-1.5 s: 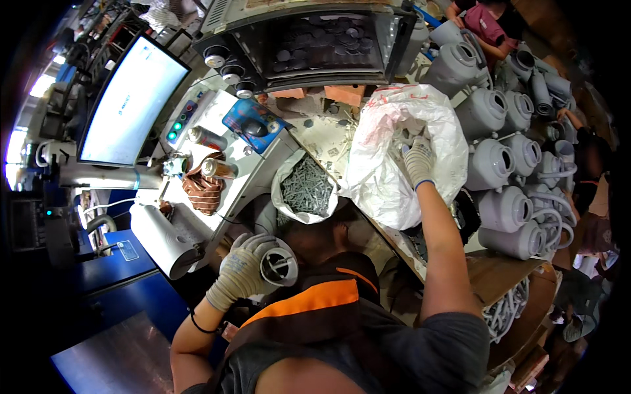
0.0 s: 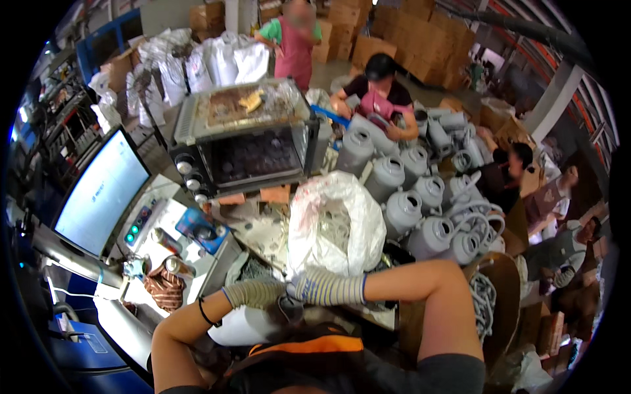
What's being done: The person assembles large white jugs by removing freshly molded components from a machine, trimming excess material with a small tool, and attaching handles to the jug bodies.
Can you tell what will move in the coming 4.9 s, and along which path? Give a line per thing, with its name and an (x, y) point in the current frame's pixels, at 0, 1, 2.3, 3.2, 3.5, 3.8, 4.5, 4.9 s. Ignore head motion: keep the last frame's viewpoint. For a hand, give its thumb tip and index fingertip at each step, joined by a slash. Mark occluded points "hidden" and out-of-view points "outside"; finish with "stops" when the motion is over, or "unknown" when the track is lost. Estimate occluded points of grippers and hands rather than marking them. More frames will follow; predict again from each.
grey plastic jug body: (246, 324) (249, 327) (230, 266) (238, 245) (295, 242) (324, 247) (324, 235) (314, 239)
small trimming knife: hidden (306, 307) (269, 309) (340, 252) hidden hidden hidden hidden
left hand: (279, 317)/(292, 295) (286, 329)/(297, 300) (259, 297)/(251, 276) (245, 259)/(235, 250) (291, 261)/(279, 251) (327, 264)/(332, 233) (333, 254)/(332, 249) (347, 253)/(343, 248)
right hand: (296, 291)/(301, 291) (311, 303)/(317, 294) (263, 300)/(267, 313) (341, 237)/(335, 250) (341, 235)/(344, 231) (336, 213)/(334, 220) (335, 230)/(339, 221) (350, 230)/(348, 209)

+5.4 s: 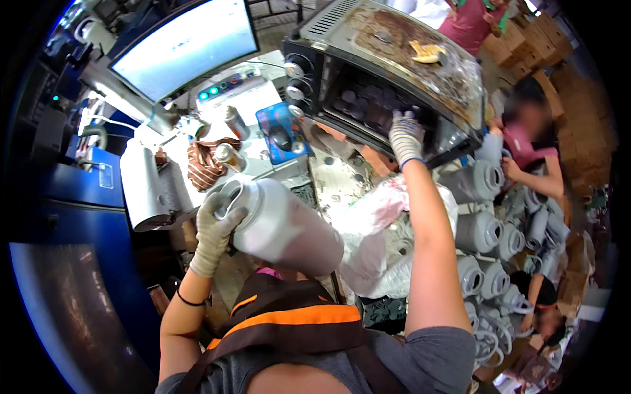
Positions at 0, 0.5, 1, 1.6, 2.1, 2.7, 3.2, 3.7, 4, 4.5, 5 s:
grey plastic jug body: (283, 227) (226, 229) (266, 245) (265, 250) (270, 247) (249, 275) (242, 274) (222, 278) (188, 280) (165, 261) (120, 292)
small dark round disc: hidden hidden (309, 285) (309, 288) (315, 287) (313, 299) (303, 290) (289, 289) (264, 291) (209, 279) hidden
left hand: (245, 211)/(235, 203) (177, 173)/(184, 161) (231, 155)/(244, 158) (229, 161)/(241, 163) (229, 162)/(245, 163) (212, 175)/(231, 171) (187, 184)/(207, 177) (156, 202)/(179, 190) (129, 214)/(149, 202) (96, 222)/(110, 211) (116, 230)/(126, 223)
right hand: (399, 118)/(400, 112) (349, 168)/(346, 161) (315, 282)/(314, 278) (312, 287)/(313, 282) (313, 299)/(320, 277) (317, 298)/(319, 269) (310, 296)/(306, 289) (287, 294)/(293, 288) (262, 296)/(267, 288) (224, 289)/(236, 258) (199, 303)/(178, 285)

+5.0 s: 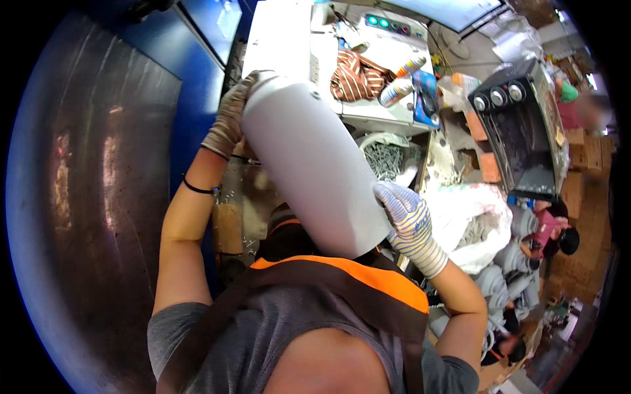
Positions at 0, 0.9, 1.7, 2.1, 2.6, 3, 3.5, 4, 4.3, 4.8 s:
grey plastic jug body: (314, 165) (382, 101) (281, 54) (282, 47) (303, 55) stops
grey plastic jug body: (279, 39) (276, 44) (257, 186) (267, 172) (339, 171) (396, 198) (467, 254) (480, 265) (479, 258) (487, 261)
curved grey plastic handle: hidden hidden hidden hidden hidden hidden hidden (513, 303) (520, 255) (510, 237)
left hand: (249, 74)/(265, 76) (274, 56)/(282, 56) (260, 204)/(264, 202) (267, 191)/(273, 187) (355, 206)/(364, 213) (438, 121)/(437, 124) (481, 258)/(490, 250) (484, 276)/(499, 265) (480, 269)/(493, 256) (491, 264)/(506, 249)
right hand: (380, 218)/(377, 189) (424, 169)/(430, 158) (313, 114)/(320, 93) (315, 109)/(324, 88) (354, 214)/(357, 202) (403, 260)/(413, 244) (414, 351)/(418, 350) (487, 332)/(486, 327) (501, 279)/(496, 277) (490, 253)/(483, 251)

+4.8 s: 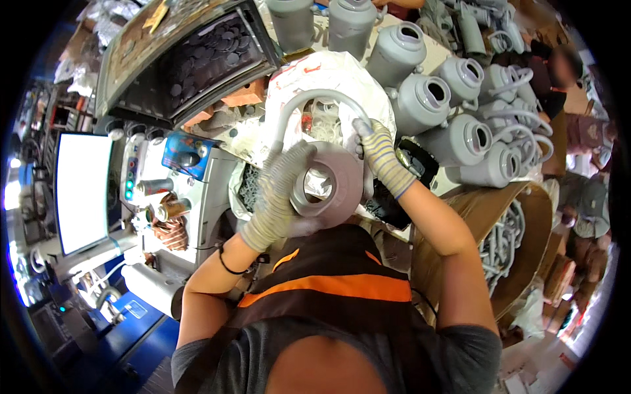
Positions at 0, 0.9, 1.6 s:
grey plastic jug body: (325, 185) (337, 187) (449, 83)
curved grey plastic handle: (321, 95) (318, 71) outside
left hand: (320, 196)/(304, 154) (311, 151)/(327, 137) (278, 102)/(279, 99)
right hand: (355, 119)/(356, 122) (372, 196)/(402, 182) (530, 82)/(543, 65)

